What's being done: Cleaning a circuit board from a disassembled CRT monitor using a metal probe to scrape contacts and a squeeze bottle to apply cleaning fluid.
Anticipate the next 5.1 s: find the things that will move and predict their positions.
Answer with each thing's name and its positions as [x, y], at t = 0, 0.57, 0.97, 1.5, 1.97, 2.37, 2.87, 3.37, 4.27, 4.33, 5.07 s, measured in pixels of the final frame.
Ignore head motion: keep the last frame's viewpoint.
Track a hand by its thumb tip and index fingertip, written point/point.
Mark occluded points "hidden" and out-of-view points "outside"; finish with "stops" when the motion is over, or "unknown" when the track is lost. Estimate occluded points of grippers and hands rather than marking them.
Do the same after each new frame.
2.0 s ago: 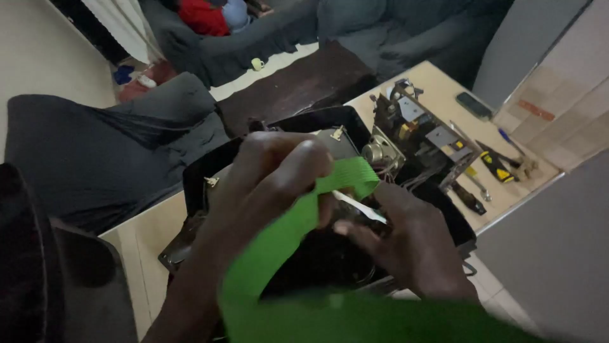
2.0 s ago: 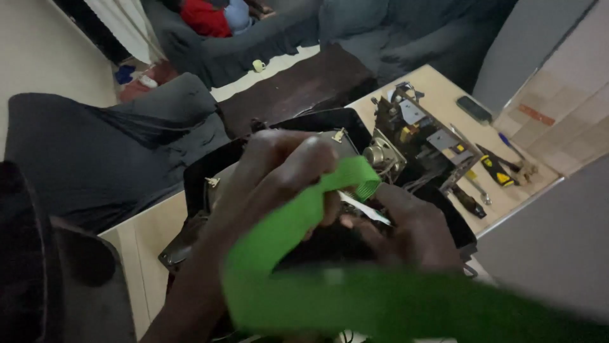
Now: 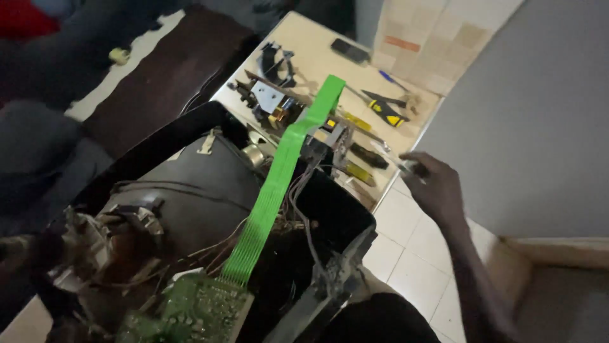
green circuit board with ribbon cable: hidden hidden hidden [233, 327] [230, 323] [234, 319] [219, 337] [222, 334] [207, 342] [207, 341] [210, 333]
white paper scrap: [397, 164] [326, 101] [326, 101] [326, 101] [326, 101] hidden hidden hidden hidden hidden hidden
right hand: [402, 173]/[400, 159] [364, 152]/[360, 147] [344, 162]/[356, 159] [351, 165]/[357, 160] [353, 155]/[359, 149] [356, 158]/[359, 150] [370, 164]/[374, 156] [372, 174]/[381, 170] [383, 166]/[393, 172] [383, 165]/[392, 172] [435, 152]/[435, 151]

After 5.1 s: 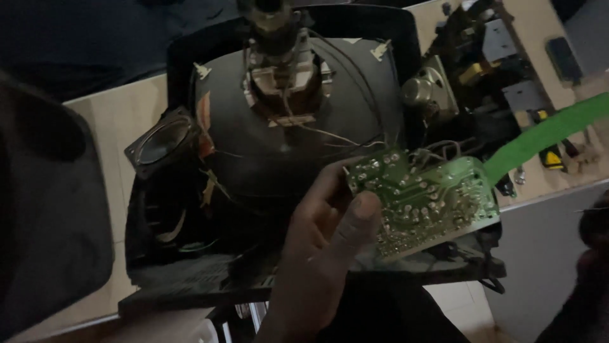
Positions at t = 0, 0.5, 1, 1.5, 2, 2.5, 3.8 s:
green circuit board with ribbon cable: [423, 203] [431, 207] [424, 207] [420, 198] [423, 185] [420, 207] [419, 203]
thin metal probe: hidden [490, 300] [472, 335] [512, 338] [455, 304] outside outside
left hand: [371, 193]/[373, 151] [396, 216]/[391, 163] [389, 231]/[390, 170] [383, 221]/[386, 160] [385, 224]/[390, 163] [370, 227]/[367, 168] [370, 229]/[346, 167]
right hand: [576, 215]/[574, 214] [492, 309]/[510, 288] [440, 293]/[465, 294] [475, 310]/[506, 328] [412, 277]/[433, 302] [424, 330]/outside [448, 307]/[465, 319]

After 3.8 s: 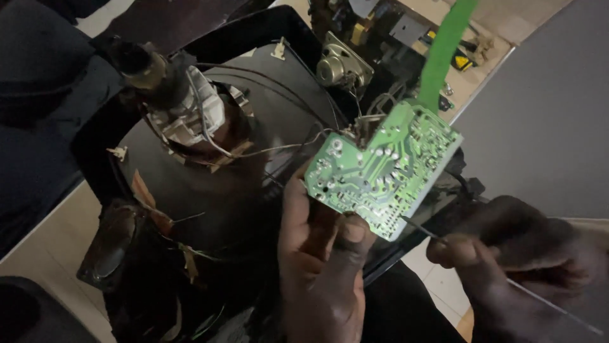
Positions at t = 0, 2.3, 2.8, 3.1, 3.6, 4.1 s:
green circuit board with ribbon cable: [383, 173] [384, 176] [347, 183] [356, 182] [398, 169] [381, 190]
thin metal probe: [500, 276] hidden hidden hidden [502, 208] [520, 222]
left hand: [354, 224]/[304, 174] [378, 233]/[350, 165] [349, 249]/[346, 172] [359, 249]/[340, 156] [415, 210]/[317, 148] [419, 257]/[327, 163]

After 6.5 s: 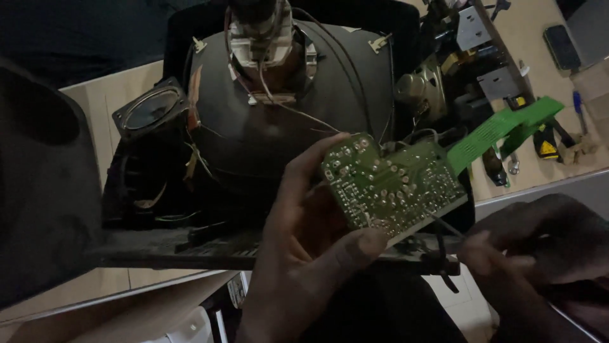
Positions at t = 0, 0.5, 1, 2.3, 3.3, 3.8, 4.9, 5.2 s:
thin metal probe: [509, 272] [447, 273] hidden [565, 261] [524, 261] [522, 260] [456, 261] [429, 276]
left hand: [380, 236]/[347, 140] [383, 230]/[350, 147] [388, 221]/[350, 148] [390, 222]/[350, 150] [392, 218]/[353, 151] [393, 220]/[354, 151] [392, 218]/[351, 150] [391, 214]/[349, 146]
right hand: [487, 265]/[492, 286] [445, 238]/[489, 284] [431, 285]/[445, 263] [516, 219]/[540, 242] [471, 220]/[522, 242] [472, 231]/[513, 238] [491, 289]/[470, 279] [475, 289]/[470, 289]

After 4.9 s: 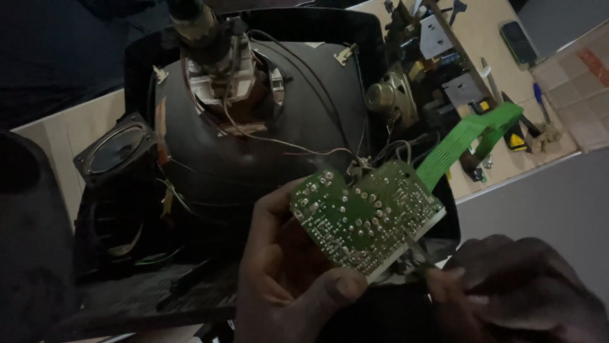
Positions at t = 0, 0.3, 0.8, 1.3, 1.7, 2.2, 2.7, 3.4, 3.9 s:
thin metal probe: [440, 281] [422, 284] [431, 290] [457, 307] [448, 303] [424, 297] [410, 305] [404, 288] [398, 282]
left hand: [360, 267]/[319, 184] [358, 264]/[318, 181] [360, 270]/[321, 183] [353, 268]/[321, 183] [342, 265]/[322, 182] [340, 262]/[322, 185] [337, 259]/[320, 183] [337, 256]/[318, 181] [348, 258]/[322, 184]
right hand: [476, 307]/[455, 299] [467, 292]/[463, 292] [486, 282]/[483, 278] [463, 321]/[463, 298] [456, 319]/[459, 289] [475, 337]/[452, 315] [457, 335]/[471, 340] [506, 332]/[513, 310] [395, 280]/[400, 290]

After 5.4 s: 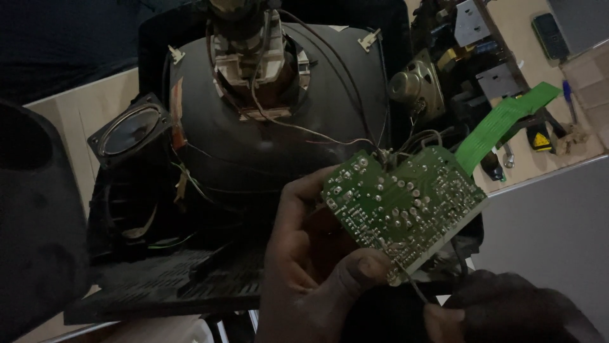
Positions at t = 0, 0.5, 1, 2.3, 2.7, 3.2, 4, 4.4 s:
thin metal probe: [421, 293] [418, 289] [428, 299] [410, 280] [407, 286] [403, 287] [421, 296] [425, 294]
left hand: [382, 245]/[353, 173] [386, 245]/[352, 171] [388, 248]/[357, 174] [388, 254]/[353, 175] [393, 256]/[354, 176] [393, 255]/[355, 177] [383, 254]/[350, 174] [377, 248]/[346, 172]
right hand: [523, 334]/[470, 316] [460, 310]/[444, 305] [470, 300]/[466, 283] [497, 327]/[471, 299] [444, 338]/[429, 309] [427, 315]/[414, 319] [513, 338]/[466, 311] outside/[448, 306]

